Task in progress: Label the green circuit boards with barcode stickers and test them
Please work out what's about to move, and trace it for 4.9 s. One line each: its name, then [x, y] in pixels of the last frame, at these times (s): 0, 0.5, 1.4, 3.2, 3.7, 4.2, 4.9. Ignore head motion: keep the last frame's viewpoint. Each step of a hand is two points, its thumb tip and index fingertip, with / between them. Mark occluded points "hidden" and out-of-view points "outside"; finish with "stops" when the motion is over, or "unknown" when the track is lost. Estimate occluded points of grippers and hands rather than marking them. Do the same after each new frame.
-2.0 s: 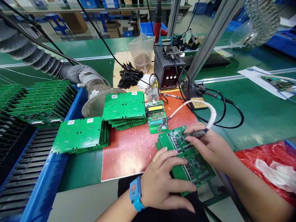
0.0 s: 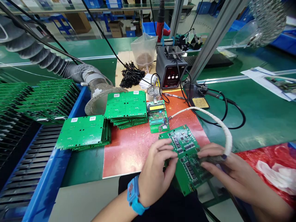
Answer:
test probe with white-wrapped cable: [214, 159] [214, 160] [214, 160] [198, 134] [200, 134] [200, 133] [198, 133]
green circuit board with digit displays: [187, 155] [185, 156] [185, 155] [136, 148] stops
left hand: [172, 160]/[176, 154] [174, 159]/[162, 134] [174, 158]/[162, 134] [174, 194]/[176, 181] unknown
right hand: [205, 164]/[199, 157] [204, 165]/[199, 157] [205, 164]/[199, 157] [188, 136]/[189, 128] [189, 136]/[190, 128] [191, 136]/[190, 125] [189, 135]/[189, 126]

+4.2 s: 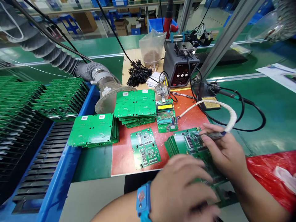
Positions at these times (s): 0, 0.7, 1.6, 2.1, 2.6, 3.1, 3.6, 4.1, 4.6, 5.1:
test probe with white-wrapped cable: [215, 135] [213, 134] [213, 134] [212, 131] [212, 132] [213, 133] [213, 133] [212, 133] [222, 134] [233, 161]
left hand: outside/[212, 216] [189, 155]/[195, 151] [213, 210]/[202, 167] [207, 194]/[200, 164] [205, 192]/[200, 164] [205, 192]/[201, 164] [204, 191]/[200, 164] [206, 192]/[200, 163] [204, 191]/[200, 161] [204, 190]/[200, 161]
right hand: [204, 138]/[203, 126] [203, 136]/[202, 127] [203, 137]/[202, 128] [203, 135]/[200, 125] [204, 136]/[201, 126] [204, 136]/[202, 127] [203, 136]/[201, 127] [202, 136]/[201, 127] [211, 139]/[209, 128] [221, 165]/[217, 152]

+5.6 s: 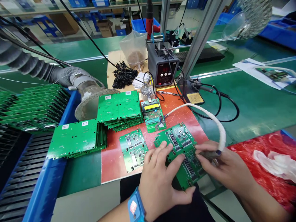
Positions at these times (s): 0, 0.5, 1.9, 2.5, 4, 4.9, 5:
test probe with white-wrapped cable: [210, 154] [210, 153] [210, 153] [221, 139] [191, 130] stops
green circuit board with digit displays: [183, 152] [183, 152] [183, 152] [181, 151] [132, 152] [133, 149] [133, 149]
left hand: [191, 184]/[184, 157] [202, 207]/[181, 153] [172, 150]/[160, 133] [166, 149]/[157, 136] [116, 143]/[114, 138] [134, 151]/[135, 144] [155, 163]/[156, 157]
right hand: [199, 156]/[196, 149] [201, 158]/[195, 149] [201, 157]/[197, 149] [210, 142]/[206, 131] [183, 133]/[182, 125] stops

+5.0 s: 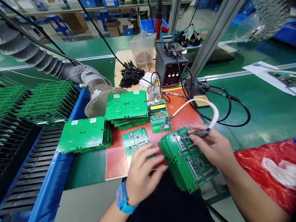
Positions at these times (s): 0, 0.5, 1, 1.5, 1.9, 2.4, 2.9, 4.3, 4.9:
test probe with white-wrapped cable: [200, 133] [200, 133] [200, 133] [219, 155] [218, 158] [217, 159] [216, 160] [215, 158] [228, 152]
left hand: [161, 164]/[163, 157] [196, 189]/[196, 173] [206, 210]/[192, 160] [197, 191]/[193, 160] [198, 192]/[193, 161] [205, 199]/[193, 160] [182, 156]/[188, 148] [180, 154]/[169, 133] [178, 156]/[167, 138]
right hand: [191, 137]/[190, 128] [191, 137]/[191, 128] [192, 137]/[190, 128] [211, 161]/[208, 148] [210, 162]/[205, 152] [206, 159]/[203, 154] [207, 163]/[203, 153] [206, 162]/[202, 153] [215, 155]/[214, 145]

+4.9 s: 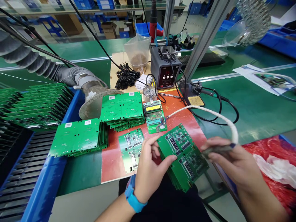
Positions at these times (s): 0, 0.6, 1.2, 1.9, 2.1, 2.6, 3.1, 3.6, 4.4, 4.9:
test probe with white-wrapped cable: [218, 149] [192, 131] [189, 132] [190, 133] [189, 133] [189, 133] [189, 133] [189, 134] [205, 152] [206, 154]
green circuit board with digit displays: [183, 154] [133, 155] [133, 151] [133, 151] [133, 151] [134, 149] stops
left hand: [173, 155]/[161, 137] [119, 147]/[113, 140] [120, 143]/[113, 137] [119, 143]/[112, 138] [120, 142]/[113, 137] [125, 149]/[123, 141] [183, 181]/[182, 170] [189, 192]/[183, 167] stops
right hand: [207, 152]/[206, 142] [185, 135]/[183, 124] [183, 136]/[180, 126] [181, 138]/[180, 129] [182, 137]/[180, 129] [182, 137]/[180, 129] [182, 137]/[180, 130] [183, 138]/[181, 130] [199, 158]/[195, 146] [199, 159]/[194, 149]

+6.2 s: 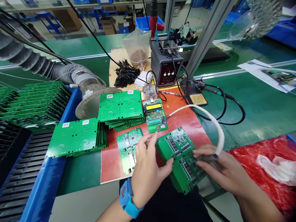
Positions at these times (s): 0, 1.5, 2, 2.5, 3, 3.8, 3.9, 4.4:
test probe with white-wrapped cable: [207, 158] [207, 158] [203, 133] [191, 133] [189, 134] [189, 133] stops
green circuit board with digit displays: [183, 156] [182, 157] [164, 164] [129, 152] [129, 152] [132, 151] stops
left hand: [167, 157]/[159, 134] [169, 158]/[160, 138] [139, 158]/[131, 144] [113, 147]/[105, 140] [115, 146]/[114, 143] [118, 146]/[118, 142] [119, 146]/[119, 142] [120, 144]/[120, 142]
right hand: [200, 162]/[195, 155] [200, 163]/[195, 156] [196, 136]/[193, 128] [184, 137]/[181, 128] [182, 137]/[179, 129] stops

